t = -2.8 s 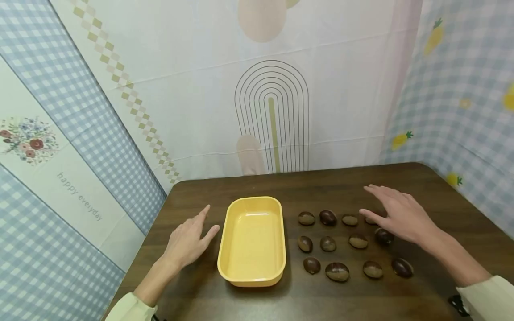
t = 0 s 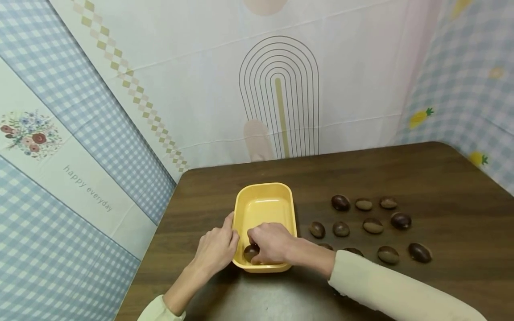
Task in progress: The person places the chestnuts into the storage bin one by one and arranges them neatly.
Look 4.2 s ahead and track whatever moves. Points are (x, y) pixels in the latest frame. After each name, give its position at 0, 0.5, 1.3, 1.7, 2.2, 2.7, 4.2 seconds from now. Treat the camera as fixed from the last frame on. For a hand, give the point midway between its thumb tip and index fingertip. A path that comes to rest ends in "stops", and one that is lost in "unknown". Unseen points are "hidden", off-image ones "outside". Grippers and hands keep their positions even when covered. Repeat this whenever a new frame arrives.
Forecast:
dark glossy chestnut: (341, 203) (341, 203) (339, 202) (337, 207) (315, 187) (274, 214) (286, 248)
left hand: (238, 220) (237, 221) (237, 220) (233, 224) (233, 223) (237, 220) (249, 217)
right hand: (257, 255) (266, 207) (338, 198) (337, 206) (315, 190) (276, 217) (306, 189)

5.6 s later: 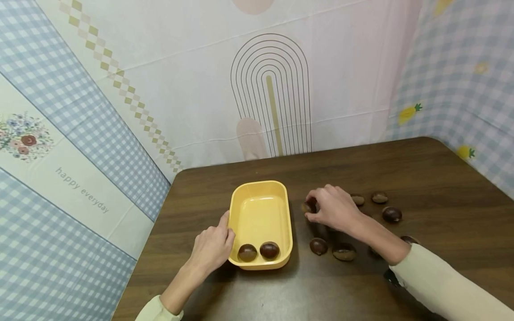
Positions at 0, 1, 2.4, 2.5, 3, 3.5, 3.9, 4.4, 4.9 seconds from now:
brown chestnut: (308, 207) (268, 229) (268, 234) stops
small round chestnut: (332, 229) (332, 229) (332, 229) (332, 229) (333, 224) (309, 195) (268, 208) (252, 231) (250, 237)
right hand: (309, 209) (270, 231) (327, 211) (329, 217) (333, 223) (310, 196) (271, 211) (259, 232) (254, 236)

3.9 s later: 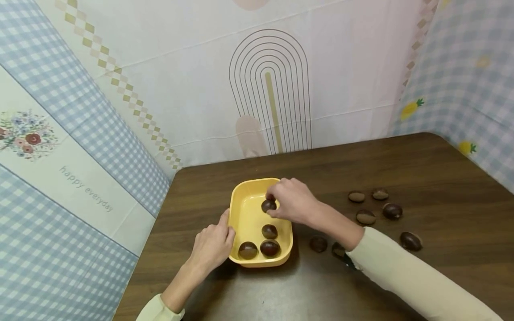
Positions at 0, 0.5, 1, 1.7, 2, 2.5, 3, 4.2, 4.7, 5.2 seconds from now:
small round chestnut: (268, 206) (252, 229) (250, 234) stops
dark round chestnut: (319, 244) (319, 244) (319, 244) (319, 244) (319, 244) (317, 240) (293, 198) (265, 216) stops
right hand: (272, 209) (259, 230) (255, 234) (291, 203) (312, 232) (317, 243) (294, 202) (270, 217) (276, 197) (339, 190)

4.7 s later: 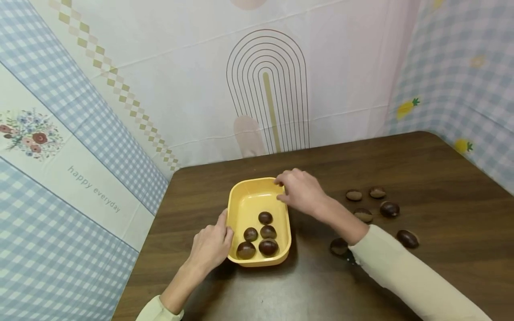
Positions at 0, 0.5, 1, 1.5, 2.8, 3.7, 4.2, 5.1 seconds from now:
small light brown chestnut: (353, 195) (353, 192) (352, 190) (345, 182) (248, 218) stops
small brown chestnut: (377, 193) (377, 193) (377, 193) (377, 193) (377, 193) (376, 187) (375, 185) (343, 168)
right hand: (279, 191) (338, 183) (352, 188) (345, 181) (256, 216) (325, 169) (373, 179) (342, 169)

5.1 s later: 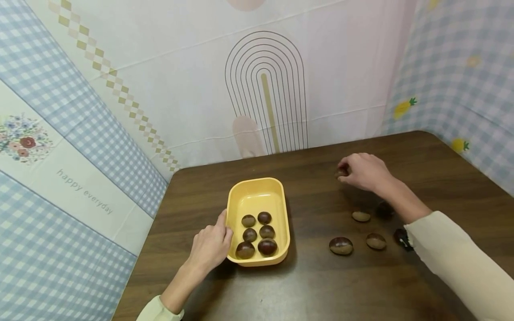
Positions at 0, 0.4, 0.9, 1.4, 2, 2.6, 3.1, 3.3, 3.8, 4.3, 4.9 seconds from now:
small brown chestnut: (342, 173) (291, 182) (264, 203) (262, 208) (264, 202) stops
light brown chestnut: (361, 215) (361, 215) (361, 215) (361, 215) (361, 215) (361, 215) (362, 198) (358, 193) (305, 166) (261, 189) (249, 206)
right hand: (341, 175) (290, 184) (268, 204) (265, 208) (289, 182) (355, 188) (362, 200) (357, 193) (306, 165) (267, 192) (255, 204)

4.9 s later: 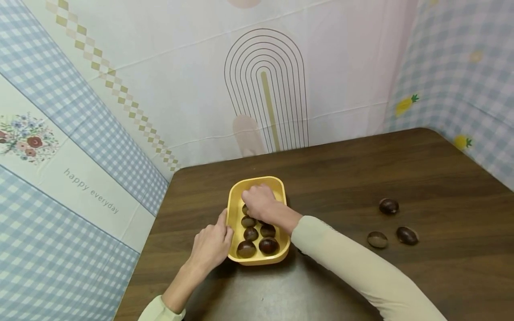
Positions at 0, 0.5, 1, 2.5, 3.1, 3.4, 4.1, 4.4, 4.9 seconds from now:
large dark chestnut: (389, 206) (389, 206) hidden (352, 181) (275, 181) (276, 189) (281, 199) stops
right hand: (252, 209) (250, 197) (310, 171) (350, 184) (277, 183) (281, 192) (279, 196) (287, 166) (337, 195)

